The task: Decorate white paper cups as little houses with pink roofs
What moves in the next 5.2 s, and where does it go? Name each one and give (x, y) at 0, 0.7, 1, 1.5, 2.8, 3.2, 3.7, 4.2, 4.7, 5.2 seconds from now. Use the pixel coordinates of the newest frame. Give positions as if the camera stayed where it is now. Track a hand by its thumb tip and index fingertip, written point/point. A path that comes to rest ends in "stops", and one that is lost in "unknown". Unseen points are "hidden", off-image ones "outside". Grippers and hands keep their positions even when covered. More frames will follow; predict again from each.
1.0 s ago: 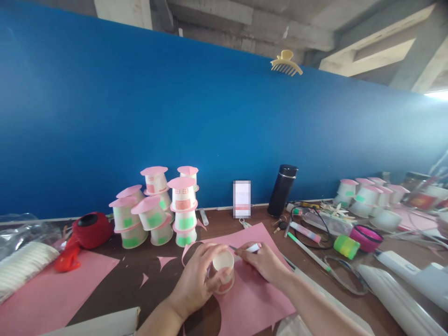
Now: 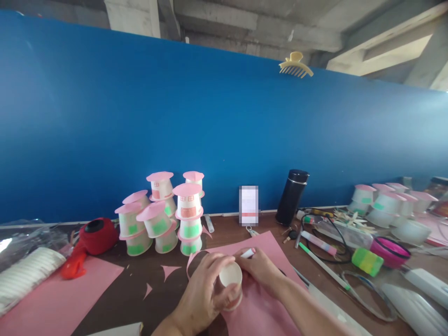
white paper cup: (231, 282) (231, 283) (232, 282) (231, 283) (208, 252) (206, 252) (213, 254) (229, 274) (231, 282) (231, 283)
white pen with pink end: (246, 255) (240, 251) (238, 252) (261, 243) (244, 288) (247, 286) (263, 276) (278, 265) (274, 265) (274, 264)
left hand: (236, 287)/(236, 260) (236, 288)/(237, 261) (236, 289)/(236, 260) (238, 288)/(235, 260) (212, 253)/(204, 234) (212, 252)/(200, 232) (218, 255)/(206, 233) (234, 277)/(226, 248) (238, 288)/(231, 258) (238, 289)/(231, 260)
right hand: (232, 258)/(237, 268) (230, 260)/(235, 263) (229, 262)/(232, 264) (256, 236)/(259, 245) (235, 286)/(227, 276) (237, 284)/(231, 278) (257, 274)/(252, 268) (275, 261)/(269, 261) (273, 260)/(265, 259) (273, 260)/(264, 258)

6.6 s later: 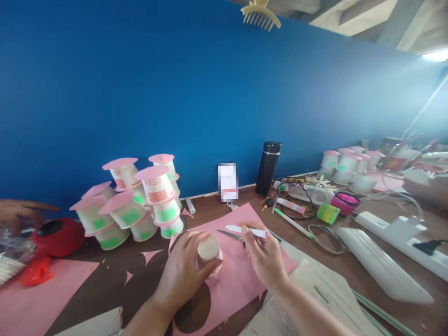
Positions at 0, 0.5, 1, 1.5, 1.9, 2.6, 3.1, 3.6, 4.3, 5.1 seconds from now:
white pen with pink end: (246, 231) (246, 231) (248, 247) (227, 282) (224, 282) (224, 282) (225, 281) (222, 284) (217, 295) (205, 303)
left hand: (216, 258)/(209, 235) (214, 255)/(210, 236) (205, 247)/(212, 234) (201, 244)/(212, 233) (200, 246)/(211, 233) (200, 246)/(211, 234) (200, 246)/(211, 233) (200, 245)/(211, 234) (201, 245)/(211, 235) (203, 242)/(213, 233)
right hand: (244, 227)/(238, 228) (244, 228)/(238, 228) (242, 242)/(236, 247) (221, 283)/(214, 288) (220, 283)/(216, 292) (218, 280)/(215, 289) (218, 282)/(212, 290) (214, 285)/(207, 293) (210, 291)/(201, 293) (203, 296)/(196, 296)

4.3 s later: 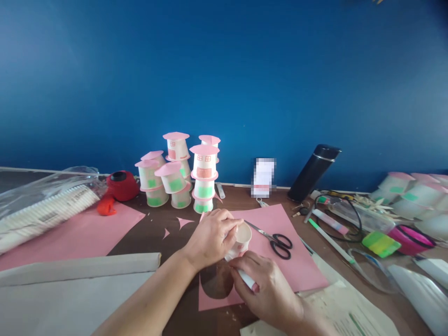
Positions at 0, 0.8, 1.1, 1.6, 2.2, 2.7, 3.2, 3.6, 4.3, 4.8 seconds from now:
white paper cup: (241, 241) (241, 240) (241, 239) (242, 239) (242, 240) (240, 240) (238, 239) (215, 225) (205, 231) (206, 231)
white pen with pink end: (245, 277) (230, 280) (226, 278) (221, 277) (221, 273) (252, 305) (287, 233) (278, 227) (248, 232) (244, 233)
left hand: (236, 228)/(246, 222) (240, 226)/(248, 221) (240, 226)/(248, 221) (240, 226)/(249, 221) (240, 226)/(249, 222) (241, 226)/(248, 222) (247, 246)/(247, 224) (225, 219)/(224, 205) (217, 225)/(211, 223) (215, 225)/(209, 225)
right hand: (238, 271)/(229, 270) (229, 273)/(222, 271) (228, 281)/(220, 271) (226, 283)/(218, 273) (226, 273)/(217, 263) (249, 302)/(242, 301) (298, 226)/(280, 232) (283, 218)/(273, 228) (242, 230)/(240, 241) (239, 231)/(243, 257)

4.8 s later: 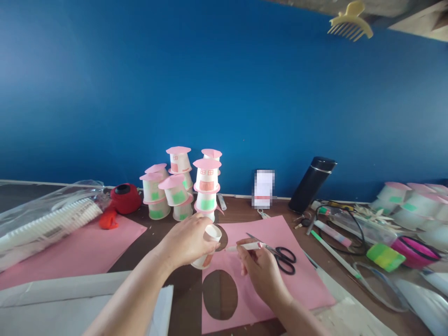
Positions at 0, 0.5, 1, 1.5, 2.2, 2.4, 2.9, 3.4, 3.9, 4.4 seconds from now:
white paper cup: (208, 245) (208, 245) (208, 244) (208, 244) (215, 227) (229, 225) (240, 230) stops
white pen with pink end: (246, 246) (245, 246) (246, 246) (248, 246) (269, 238) (283, 235) (282, 236) (279, 239) (280, 241) (273, 243)
left hand: (217, 238)/(211, 239) (218, 237)/(210, 238) (218, 238)/(211, 238) (217, 239)/(210, 237) (219, 228)/(219, 208) (229, 226)/(226, 206) (217, 229)/(217, 234) (218, 230)/(218, 234) (239, 240)/(245, 232) (243, 244)/(248, 239)
right hand: (241, 245)/(246, 272) (239, 245)/(243, 269) (239, 245)/(237, 249) (240, 243)/(238, 247) (266, 234)/(261, 233) (280, 232)/(273, 230) (279, 233)/(273, 232) (274, 237)/(268, 242) (278, 238)/(269, 240) (269, 240)/(258, 239)

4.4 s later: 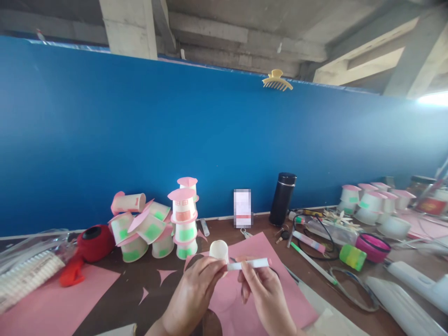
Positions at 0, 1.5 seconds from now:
white pen with pink end: (246, 265) (306, 254)

